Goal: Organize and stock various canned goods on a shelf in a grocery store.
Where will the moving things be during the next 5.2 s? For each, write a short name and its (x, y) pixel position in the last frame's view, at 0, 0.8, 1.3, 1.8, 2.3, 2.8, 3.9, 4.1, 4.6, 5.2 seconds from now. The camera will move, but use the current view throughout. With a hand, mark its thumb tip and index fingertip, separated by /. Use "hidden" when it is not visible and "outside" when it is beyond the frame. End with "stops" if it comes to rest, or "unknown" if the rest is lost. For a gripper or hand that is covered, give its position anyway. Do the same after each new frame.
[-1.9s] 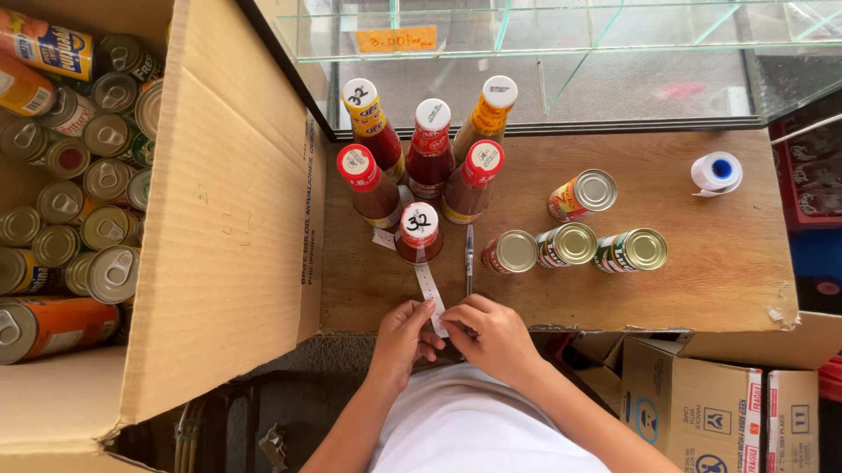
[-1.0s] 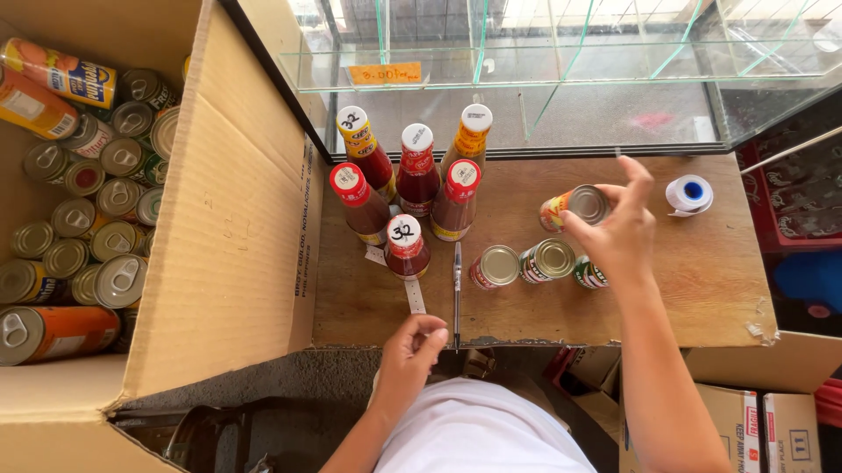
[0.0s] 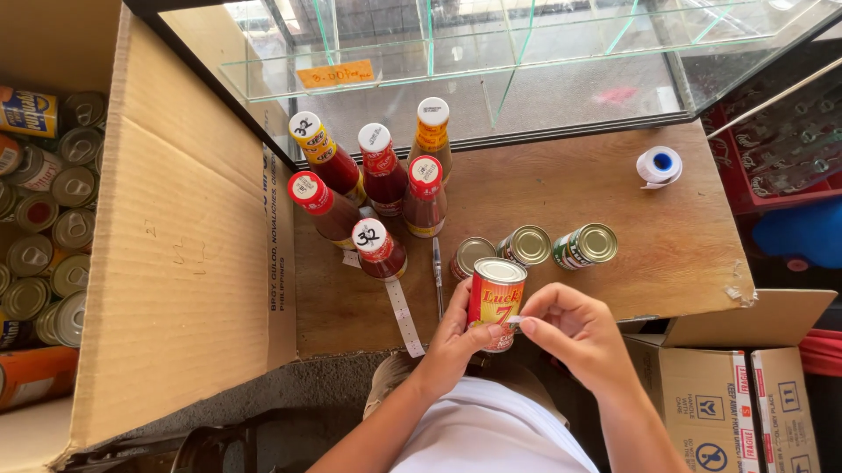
red and yellow Lucky 7 can: (495, 302) (496, 301) (501, 309) (620, 294) (631, 274) stops
red Lucky 7 sardines can: (471, 256) (471, 256) (471, 256) (471, 256) (471, 256) (471, 256) (471, 256) (471, 256) (473, 270) (486, 321)
white strip of price labels: (404, 317) (404, 317) (404, 317) (404, 317) (404, 317) (398, 318) (403, 320) (402, 318) (395, 300) (405, 321)
left hand: (496, 327)/(495, 281) (502, 319)/(499, 282) (507, 322)/(506, 285) (436, 329)/(442, 312) (393, 337)/(392, 325) (405, 331)/(413, 343) (410, 330)/(417, 349) (405, 332)/(403, 331) (428, 338)/(421, 321) (487, 341)/(487, 290)
right hand: (529, 325)/(528, 316) (519, 317)/(518, 313) (521, 317)/(549, 270) (613, 295)/(671, 255) (616, 273)/(676, 250) (615, 276)/(626, 279) (426, 350)/(423, 341) (451, 323)/(449, 313) (471, 286)/(495, 218) (539, 302)/(539, 276)

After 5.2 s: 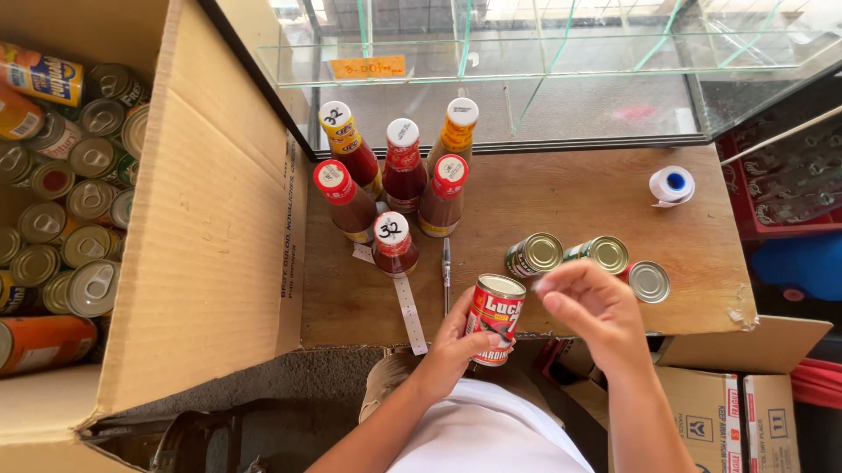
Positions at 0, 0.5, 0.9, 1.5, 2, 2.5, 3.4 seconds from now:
red Lucky 7 sardines can: (493, 319) (489, 316) (486, 317) (489, 326) (498, 333) (496, 290) (506, 260)
left hand: (496, 338)/(497, 288) (494, 335)/(493, 286) (492, 326)/(492, 291) (507, 337)/(503, 304) (526, 342)/(511, 310) (531, 305)/(510, 270) (575, 275)/(556, 226)
right hand: (551, 303)/(553, 277) (511, 330)/(509, 325) (507, 330)/(506, 321) (512, 330)/(515, 301) (536, 333)/(527, 318) (562, 366)/(558, 340) (654, 297)/(692, 266)

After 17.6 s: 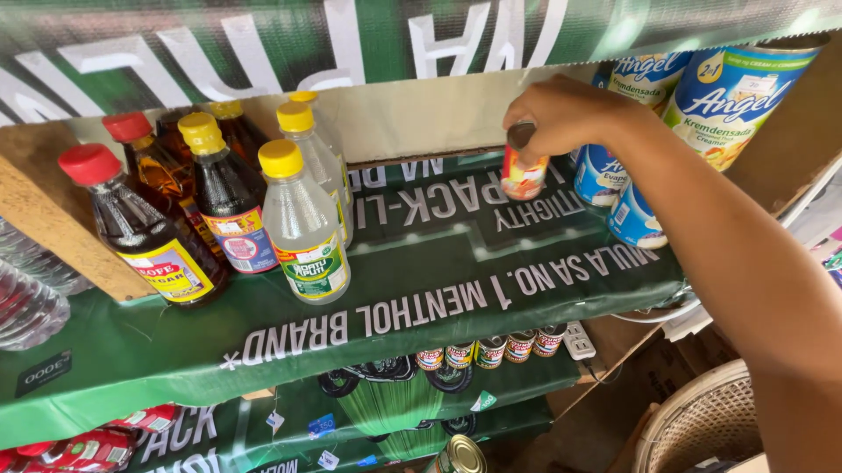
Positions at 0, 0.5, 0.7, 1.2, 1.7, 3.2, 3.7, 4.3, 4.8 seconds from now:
green Lucky 7 sardines can: hidden hidden hidden (461, 398) (480, 387) (547, 183) (553, 173) stops
green Lucky 7 sardines can: hidden hidden hidden (393, 451) (404, 452) (440, 424) (453, 436) (459, 435) (471, 404)
right hand: (530, 167)/(514, 135) (547, 155)/(532, 130) (547, 156)/(531, 127) (474, 307)/(451, 279) (516, 403)/(463, 355) (528, 172)/(521, 147) (545, 165)/(553, 121) (549, 165)/(555, 121) (462, 432)/(440, 358)

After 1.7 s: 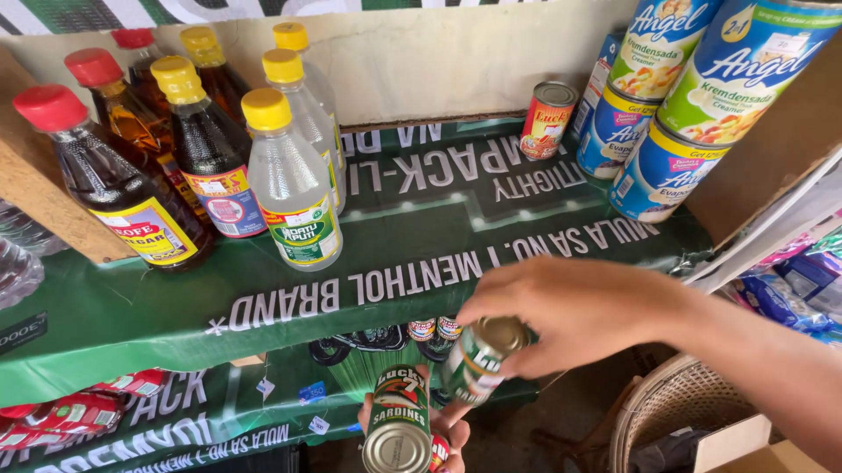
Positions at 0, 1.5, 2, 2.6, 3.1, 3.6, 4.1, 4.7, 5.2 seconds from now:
red Lucky 7 sardines can: (437, 451) (427, 450) (436, 455) (440, 455) (462, 445) (464, 441) (477, 443) (462, 449) (461, 450)
green Lucky 7 sardines can: (482, 357) (557, 149) (560, 142) stops
green Lucky 7 sardines can: (399, 419) (434, 393) (447, 404) (453, 404) (468, 374) (473, 350) (484, 363) (571, 202) (582, 174)
left hand: (367, 395)/(423, 363) (386, 378)/(436, 354) (399, 382)/(448, 361) (406, 381)/(448, 361) (423, 365)/(452, 337) (418, 351)/(485, 370) (451, 364)/(473, 353) (467, 390)/(478, 380) (472, 395)/(478, 387)
right hand: (516, 373)/(463, 326) (537, 138)/(531, 111) (552, 134)/(563, 86) (556, 134)/(565, 86) (461, 401)/(438, 328) (498, 387)/(446, 334) (495, 407)/(462, 330) (574, 232)/(561, 156) (581, 194)/(581, 130)

